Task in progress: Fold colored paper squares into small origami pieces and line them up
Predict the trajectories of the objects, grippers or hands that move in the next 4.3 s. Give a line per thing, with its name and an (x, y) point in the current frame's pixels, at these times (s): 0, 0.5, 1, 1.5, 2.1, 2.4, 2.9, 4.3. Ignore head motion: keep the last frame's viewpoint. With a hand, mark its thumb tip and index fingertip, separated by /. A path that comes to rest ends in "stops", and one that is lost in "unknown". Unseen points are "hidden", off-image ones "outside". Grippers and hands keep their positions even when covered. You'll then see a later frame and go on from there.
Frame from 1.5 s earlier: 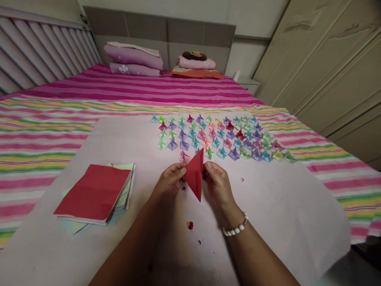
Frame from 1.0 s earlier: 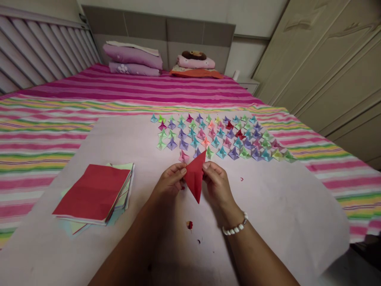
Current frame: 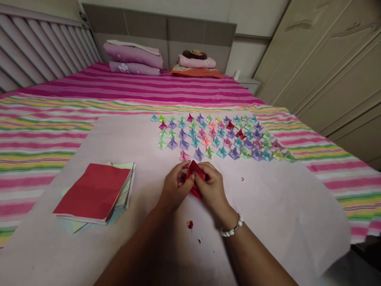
red folded origami paper: (195, 172) (197, 176) (194, 160) (195, 161) (191, 164) (191, 164) (192, 164) (191, 167)
left hand: (193, 176)/(191, 163) (191, 171)/(191, 165) (184, 162)/(186, 162) (191, 170)/(182, 156) (189, 170)/(181, 163) (188, 169)/(183, 164) (183, 167)/(186, 168) (192, 172)/(191, 164)
right hand: (195, 174)/(191, 171) (200, 172)/(198, 167) (202, 167)/(196, 162) (196, 168)/(197, 168) (194, 170)/(194, 172) (195, 167)/(195, 174) (198, 167)/(197, 175) (195, 168)/(197, 169)

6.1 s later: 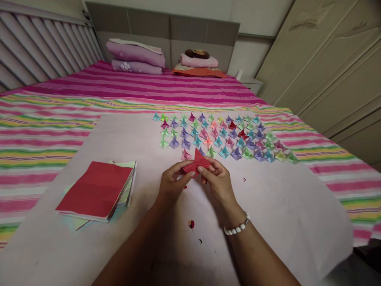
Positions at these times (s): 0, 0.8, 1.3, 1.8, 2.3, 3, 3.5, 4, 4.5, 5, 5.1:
red folded origami paper: (196, 164) (194, 168) (191, 171) (192, 171) (193, 173) (190, 177) (195, 167) (197, 172) (196, 173) (196, 168) (195, 168)
left hand: (195, 172)/(192, 161) (196, 174)/(195, 162) (195, 172)/(195, 168) (193, 174)/(193, 173) (197, 176)/(194, 174) (187, 164)/(189, 172) (193, 169)/(192, 170) (191, 168)/(193, 168) (191, 169)/(192, 168) (196, 173)/(192, 164) (198, 175)/(193, 164)
right hand: (199, 167)/(202, 158) (197, 170)/(201, 155) (197, 169)/(199, 164) (195, 173)/(198, 170) (196, 171)/(198, 175) (194, 173)/(196, 177) (199, 167)/(200, 168) (201, 164)/(198, 170) (199, 172)/(197, 168) (196, 172)/(195, 170) (196, 173)/(194, 170)

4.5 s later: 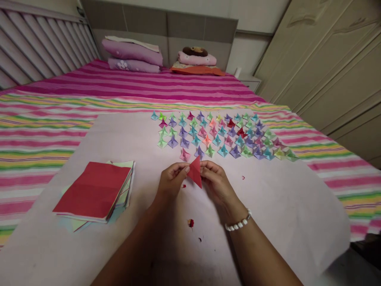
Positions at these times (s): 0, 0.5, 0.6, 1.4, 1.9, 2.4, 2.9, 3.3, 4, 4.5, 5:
red folded origami paper: (195, 172) (195, 167) (194, 167) (188, 171) (181, 174) (193, 174) (198, 172) (194, 167) (190, 165) (189, 166) (189, 170)
left hand: (190, 167)/(191, 167) (195, 172)/(191, 163) (197, 174)/(192, 163) (189, 173)/(186, 160) (185, 176)/(182, 157) (191, 173)/(188, 163) (190, 180)/(202, 166) (195, 174)/(199, 165) (190, 166)/(195, 165) (188, 165)/(192, 169) (187, 165)/(192, 170)
right hand: (198, 171)/(196, 166) (195, 171)/(194, 168) (196, 172)/(193, 169) (195, 173)/(188, 171) (190, 178)/(180, 174) (198, 172)/(195, 169) (201, 169)/(200, 166) (200, 163)/(199, 166) (193, 168)/(193, 168) (198, 164)/(196, 160) (192, 170)/(189, 166)

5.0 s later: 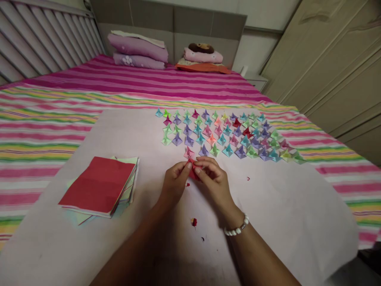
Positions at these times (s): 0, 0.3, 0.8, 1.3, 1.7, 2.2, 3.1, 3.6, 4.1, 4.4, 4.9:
left hand: (192, 164)/(197, 169) (194, 163)/(195, 168) (197, 166)/(191, 157) (194, 162)/(195, 166) (196, 166)/(195, 176) (194, 167)/(189, 157) (194, 167)/(190, 162) (196, 168)/(197, 166) (193, 170)/(200, 167) (199, 171)/(198, 173) (199, 173)/(196, 171)
right hand: (197, 168)/(194, 165) (193, 172)/(196, 167) (192, 172)/(196, 176) (190, 174)/(194, 181) (194, 170)/(198, 178) (193, 171)/(196, 178) (191, 173)/(195, 181) (195, 170)/(199, 181) stops

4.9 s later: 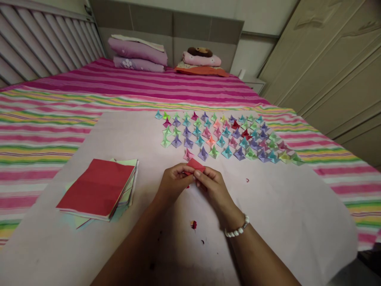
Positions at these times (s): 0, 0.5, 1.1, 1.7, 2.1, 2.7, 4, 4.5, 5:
red folded origami paper: (195, 166) (195, 167) (194, 168) (195, 163) (198, 170) (196, 171) (197, 174) (198, 171) (197, 169)
left hand: (198, 175)/(196, 173) (199, 173)/(194, 164) (196, 167)/(193, 175) (197, 168)/(195, 174) (196, 172)/(198, 170) (191, 164)/(194, 167) (190, 170)/(195, 169) (199, 174)/(191, 171) (198, 175)/(193, 174)
right hand: (196, 171)/(198, 182) (198, 168)/(198, 181) (197, 169)/(200, 174) (203, 166)/(202, 171) (202, 173)/(198, 160) (198, 170)/(199, 170) (202, 173)/(204, 168) (201, 172)/(201, 162) (198, 171)/(200, 168)

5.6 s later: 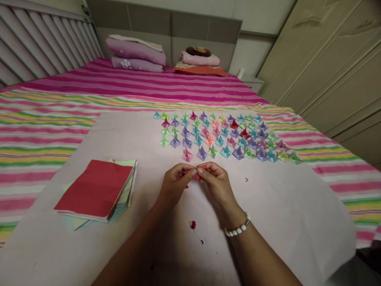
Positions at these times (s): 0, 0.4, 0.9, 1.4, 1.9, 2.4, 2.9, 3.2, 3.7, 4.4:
red folded origami paper: (196, 172) (196, 173) (195, 172) (195, 171) (196, 171) (190, 172) (192, 163) (194, 167) (194, 169) (196, 170)
left hand: (197, 170)/(193, 170) (196, 170)/(195, 174) (195, 170)/(192, 175) (189, 164)/(191, 168) (192, 167)/(195, 174) (184, 162)/(183, 175) (193, 168)/(191, 164) (192, 166)/(191, 161) (190, 167)/(191, 161) (198, 174)/(194, 164)

